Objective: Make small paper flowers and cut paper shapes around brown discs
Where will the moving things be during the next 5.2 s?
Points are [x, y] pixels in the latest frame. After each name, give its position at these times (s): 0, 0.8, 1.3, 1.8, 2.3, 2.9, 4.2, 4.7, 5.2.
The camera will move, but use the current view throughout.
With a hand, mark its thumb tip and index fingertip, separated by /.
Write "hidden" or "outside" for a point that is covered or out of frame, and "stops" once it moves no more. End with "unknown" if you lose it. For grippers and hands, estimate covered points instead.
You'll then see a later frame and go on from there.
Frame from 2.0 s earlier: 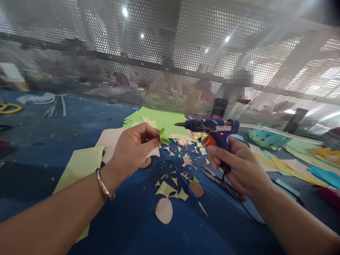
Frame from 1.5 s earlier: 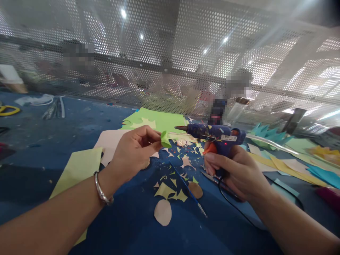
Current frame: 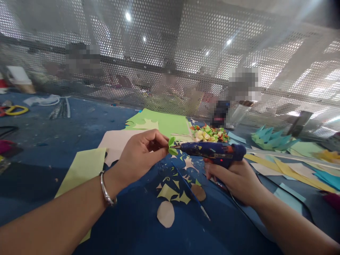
blue hot glue gun: [212, 150] [212, 150] [209, 151] [198, 148] [192, 154] [196, 155] [196, 155] hidden hidden
small green paper flower: [172, 147] [172, 147] [171, 146] [161, 128] [167, 137] [168, 138] [183, 163] stops
left hand: [172, 149]/[169, 149] [171, 150]/[169, 150] [168, 149]/[166, 150] [163, 133]/[156, 132] [166, 141]/[163, 139] [167, 143]/[164, 140] [173, 164]/[178, 167] stops
right hand: [205, 164]/[210, 178] [206, 165]/[212, 175] [205, 164]/[212, 175] [195, 157]/[203, 167] [195, 160]/[200, 162] [170, 179]/[166, 180] [192, 168]/[191, 173] stops

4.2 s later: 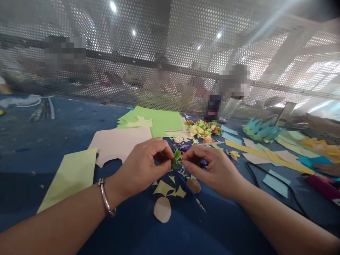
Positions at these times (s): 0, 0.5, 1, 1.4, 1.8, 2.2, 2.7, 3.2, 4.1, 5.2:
small green paper flower: [177, 159] [178, 160] [178, 160] [176, 158] [176, 157] [177, 159] [177, 160] [177, 160] [173, 150] [170, 164]
left hand: [167, 161]/[172, 163] [167, 162]/[172, 164] [168, 162]/[172, 165] [168, 161]/[171, 162] [168, 160]/[171, 163] [168, 161]/[171, 164] [168, 163]/[171, 166] [167, 163]/[169, 167] [168, 153]/[165, 155] [131, 112]/[129, 146]
right hand: [186, 163]/[185, 168] [186, 163]/[187, 169] [185, 164]/[185, 169] [181, 162]/[181, 161] [181, 161]/[181, 161] [184, 163]/[183, 163] [185, 163]/[185, 164] [185, 164]/[184, 165] [181, 158]/[182, 160] [180, 166]/[182, 171]

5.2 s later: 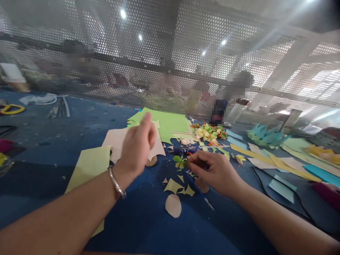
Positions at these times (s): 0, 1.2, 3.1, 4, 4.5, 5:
left hand: [152, 112]/[147, 143] [169, 126]/[167, 155] [169, 126]/[165, 152] [167, 123]/[163, 150] [169, 125]/[165, 151] [175, 139]/[166, 151]
right hand: [190, 165]/[192, 170] [192, 137]/[193, 138] [221, 125]/[222, 126] [229, 131]/[230, 133] [236, 153]/[234, 151] [214, 137]/[215, 138]

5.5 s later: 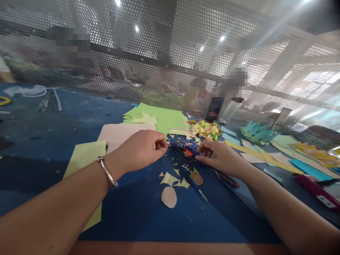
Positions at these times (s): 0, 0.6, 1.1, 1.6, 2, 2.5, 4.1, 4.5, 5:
pink paper sheet with scalloped edge: [124, 135] [124, 135] [124, 135] [138, 136] [130, 130] [129, 133] stops
brown cardboard disc: hidden hidden [146, 155] [146, 155] [146, 155] [147, 153] [198, 143] [195, 146] [191, 150]
pale yellow paper with scalloped edge: [143, 119] [143, 119] [143, 119] [143, 119] [143, 119] [143, 119] hidden [180, 141] [174, 151]
left hand: [166, 149]/[164, 153] [170, 171]/[171, 169] [108, 134]/[110, 132] [135, 151]/[144, 144] [140, 140]/[153, 137] [150, 158]/[147, 153] unknown
right hand: [197, 158]/[200, 156] [199, 153]/[201, 151] [198, 155]/[199, 159] [195, 161]/[196, 164] [194, 161]/[195, 164] [194, 161]/[194, 165] [198, 146]/[199, 149] [197, 148]/[201, 153] [191, 157]/[191, 142]

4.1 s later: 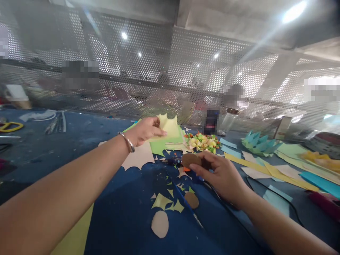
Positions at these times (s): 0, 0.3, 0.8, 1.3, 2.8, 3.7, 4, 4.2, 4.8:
brown cardboard disc: [191, 161] [187, 165] [182, 170] [176, 172] [178, 172] [179, 173] [181, 175] [181, 176] [176, 181]
pale yellow paper with scalloped edge: hidden [174, 161] [168, 172] [167, 176] [164, 175] [166, 178] [164, 179] [165, 180] [167, 181]
right hand: [191, 164]/[193, 167] [188, 168]/[194, 172] [184, 178]/[184, 161] [182, 180]/[180, 163] [183, 181]/[181, 162] [184, 178]/[181, 163] [182, 184]/[178, 163] [182, 185]/[178, 165] [176, 194]/[174, 169]

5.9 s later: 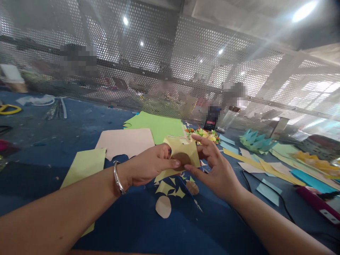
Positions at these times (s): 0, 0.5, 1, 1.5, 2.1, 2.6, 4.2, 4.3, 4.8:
brown cardboard disc: [181, 161] [180, 159] [185, 162] [186, 165] [196, 150] [187, 154] [184, 155] stops
pale yellow paper with scalloped edge: [177, 157] [176, 156] [176, 160] [176, 164] [184, 145] [179, 145] [178, 142] stops
left hand: [191, 168]/[170, 164] [192, 167]/[187, 160] [188, 153]/[187, 157] [184, 157]/[179, 167] [197, 159]/[203, 145] [187, 150]/[189, 143] [193, 157]/[191, 160] [193, 162]/[186, 166] [189, 156]/[188, 161]
right hand: [186, 165]/[192, 137] [185, 167]/[186, 143] [185, 169]/[188, 153] [188, 161]/[192, 159] [200, 147]/[204, 148] [189, 158]/[195, 149] [186, 165]/[190, 150] [185, 166]/[190, 150] [187, 163]/[189, 151]

